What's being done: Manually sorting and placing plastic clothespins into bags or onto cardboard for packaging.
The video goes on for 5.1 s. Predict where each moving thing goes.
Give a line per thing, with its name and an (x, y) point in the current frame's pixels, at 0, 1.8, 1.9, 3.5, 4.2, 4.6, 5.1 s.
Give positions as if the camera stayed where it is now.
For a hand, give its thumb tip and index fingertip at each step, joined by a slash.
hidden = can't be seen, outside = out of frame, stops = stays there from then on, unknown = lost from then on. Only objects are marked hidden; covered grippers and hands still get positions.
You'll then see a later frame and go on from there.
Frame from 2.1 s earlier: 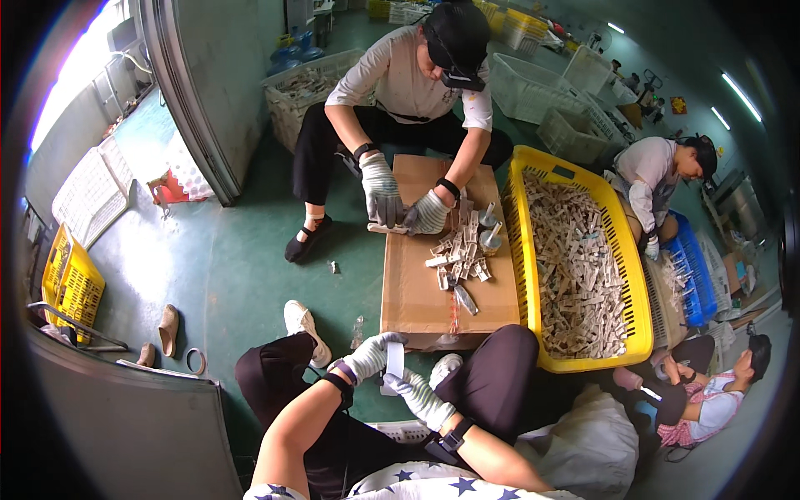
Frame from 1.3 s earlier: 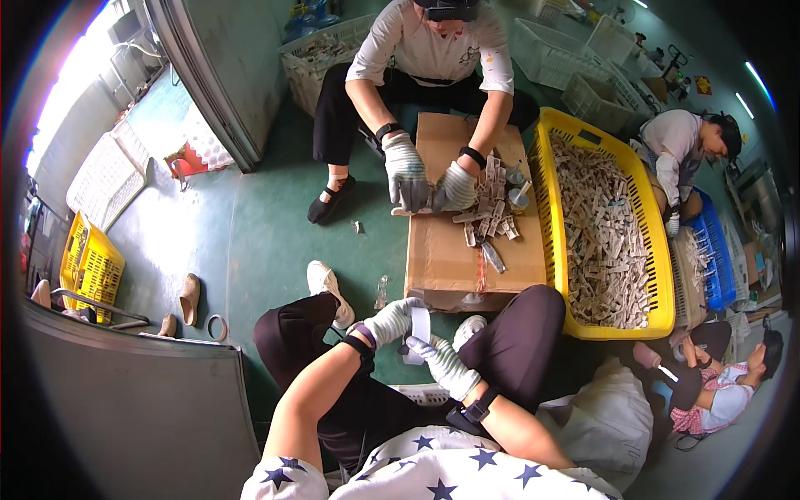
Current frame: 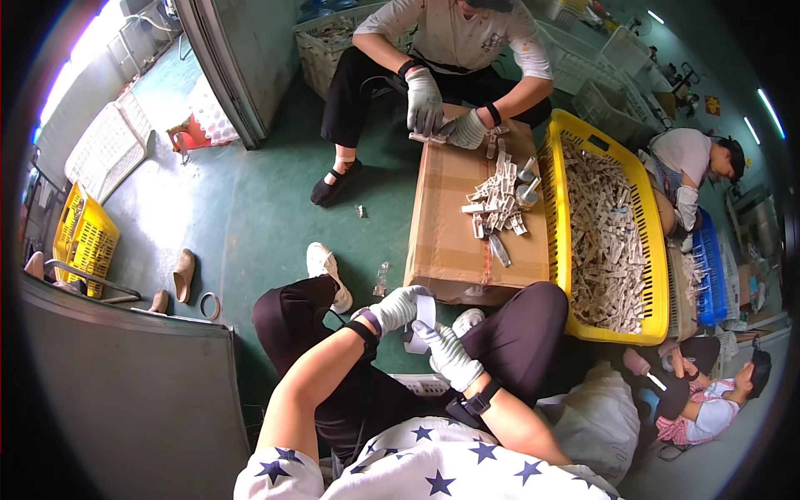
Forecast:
white tape roll: (422, 320) (426, 336) (425, 335) (456, 203) (472, 207) (461, 208) (473, 207)
flat metal cutting blade: (499, 249) (439, 277) (441, 278) (510, 242) stops
left hand: (429, 314)/(435, 300) (436, 322)/(444, 311) (434, 321)/(443, 310) (463, 178)/(445, 147) (435, 127)/(427, 128) (433, 123)/(424, 124) (428, 127)/(423, 131)
right hand: (420, 328)/(411, 329) (456, 285)/(454, 279) (458, 286)/(455, 279) (465, 214)/(460, 199) (473, 228)/(451, 221) (471, 226)/(444, 213) (482, 224)/(450, 209)

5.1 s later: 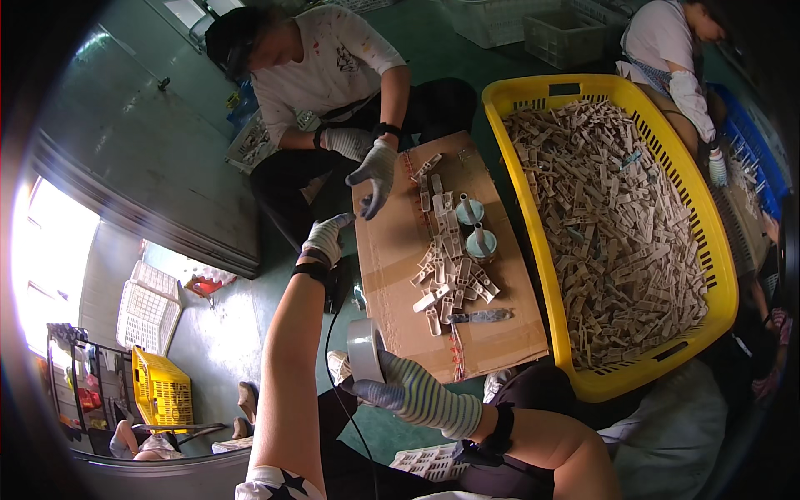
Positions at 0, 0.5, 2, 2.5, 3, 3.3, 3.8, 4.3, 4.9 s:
white tape roll: (365, 352) (372, 352) (425, 417) (423, 422) (421, 423) (409, 423) (421, 413) (431, 405) (431, 404)
left hand: (349, 217)/(349, 222) (316, 231)/(333, 222) (416, 400)/(428, 387) (420, 404)/(431, 390) (420, 406)/(431, 391) (428, 400)/(430, 384) (402, 383)/(400, 378) (430, 386)/(438, 379) (431, 389)/(437, 383)
right hand: (360, 388)/(352, 356) (369, 378)/(357, 371) (417, 402)/(413, 401) (416, 409)/(414, 406) (412, 414)/(405, 416) (388, 443)/(394, 424) (259, 489)/(240, 468) (354, 479)/(269, 473) unknown

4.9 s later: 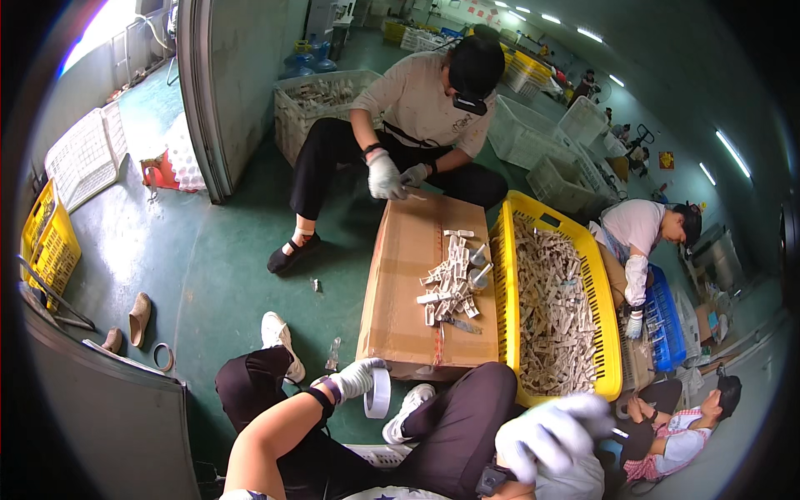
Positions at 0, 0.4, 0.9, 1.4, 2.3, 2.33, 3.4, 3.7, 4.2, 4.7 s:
right hand: (620, 421)/(618, 410) outside (568, 459)/(524, 431) (466, 337)/(463, 325) (450, 332)/(450, 325) stops

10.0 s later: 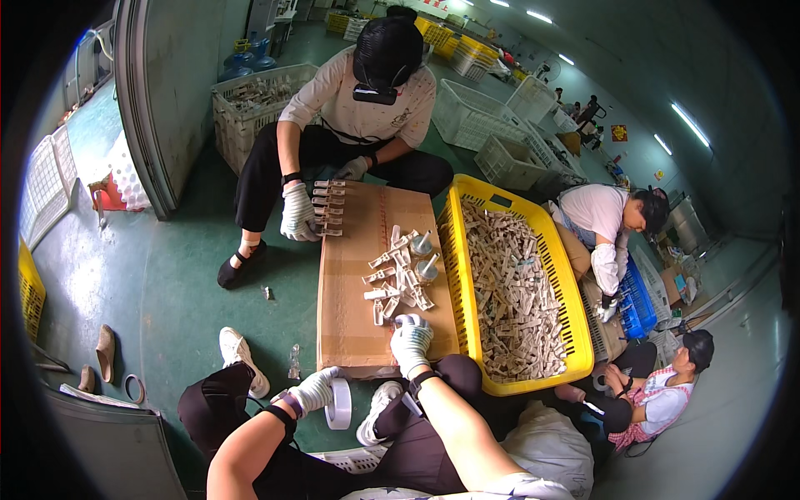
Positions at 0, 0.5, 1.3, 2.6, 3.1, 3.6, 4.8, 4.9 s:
flat metal cutting blade: hidden hidden (399, 336) (379, 357) (380, 354) (380, 349) stops
right hand: (400, 328)/(399, 324) (401, 327)/(400, 322) (399, 341)/(400, 332) (385, 368)/(385, 353) (380, 363)/(386, 362) stops

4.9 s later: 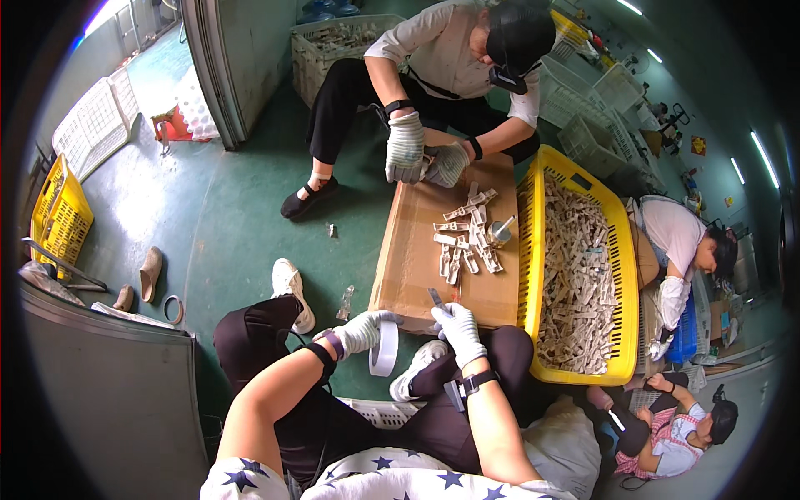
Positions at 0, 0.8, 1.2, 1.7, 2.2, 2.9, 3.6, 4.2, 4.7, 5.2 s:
white tape roll: (384, 347) (383, 347) (384, 346) (383, 345) (384, 342) (385, 348) (388, 347) (382, 357) (377, 345) (404, 274)
flat metal cutting blade: (439, 302) (438, 302) (437, 302) (436, 301) (437, 301) (404, 306) hidden hidden (458, 293) (493, 290)
left hand: (396, 332)/(402, 326) (391, 339)/(401, 324) (391, 336)/(403, 324) (393, 331)/(400, 324) (393, 334)/(401, 320) (379, 340)/(403, 325) (394, 337)/(405, 324) (380, 347)/(399, 335) (385, 330)/(396, 315) (400, 240)/(407, 231)
right hand: (437, 312)/(437, 316) (435, 312)/(437, 316) (436, 312)/(437, 316) (436, 311)/(437, 315) (436, 312)/(437, 316) (418, 312)/(420, 304) (412, 316)/(410, 311) (422, 317)/(421, 313) (460, 295)/(468, 274) (400, 291)/(389, 275)

